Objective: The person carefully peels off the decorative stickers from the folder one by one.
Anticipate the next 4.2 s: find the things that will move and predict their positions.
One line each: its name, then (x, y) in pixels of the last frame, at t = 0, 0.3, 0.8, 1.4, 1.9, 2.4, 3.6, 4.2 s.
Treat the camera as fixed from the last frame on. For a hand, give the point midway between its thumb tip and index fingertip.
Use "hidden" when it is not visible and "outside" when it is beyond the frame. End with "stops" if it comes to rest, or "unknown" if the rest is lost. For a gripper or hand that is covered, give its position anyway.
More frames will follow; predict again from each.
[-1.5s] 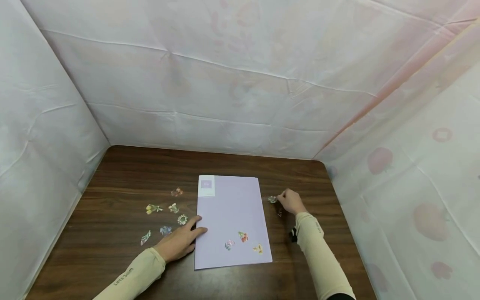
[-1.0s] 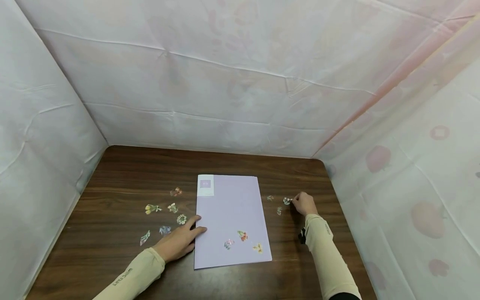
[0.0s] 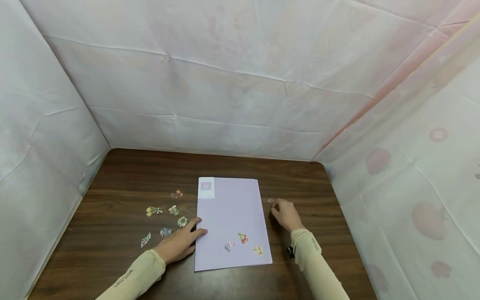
right hand: (273, 210) (252, 223) (239, 236) (239, 237) (241, 236) (272, 227) (263, 230) (227, 245)

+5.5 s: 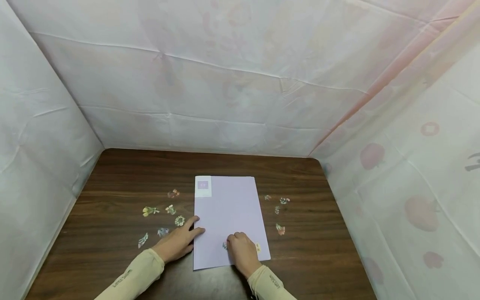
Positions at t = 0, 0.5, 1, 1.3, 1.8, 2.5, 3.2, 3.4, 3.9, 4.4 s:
pink and blue flower sticker: (226, 244) (225, 244) (235, 234) (277, 217) (287, 217) stops
right hand: (226, 244) (227, 243) (239, 235) (280, 220) (294, 220) (276, 223) (254, 245) (253, 247) (256, 247) (258, 243)

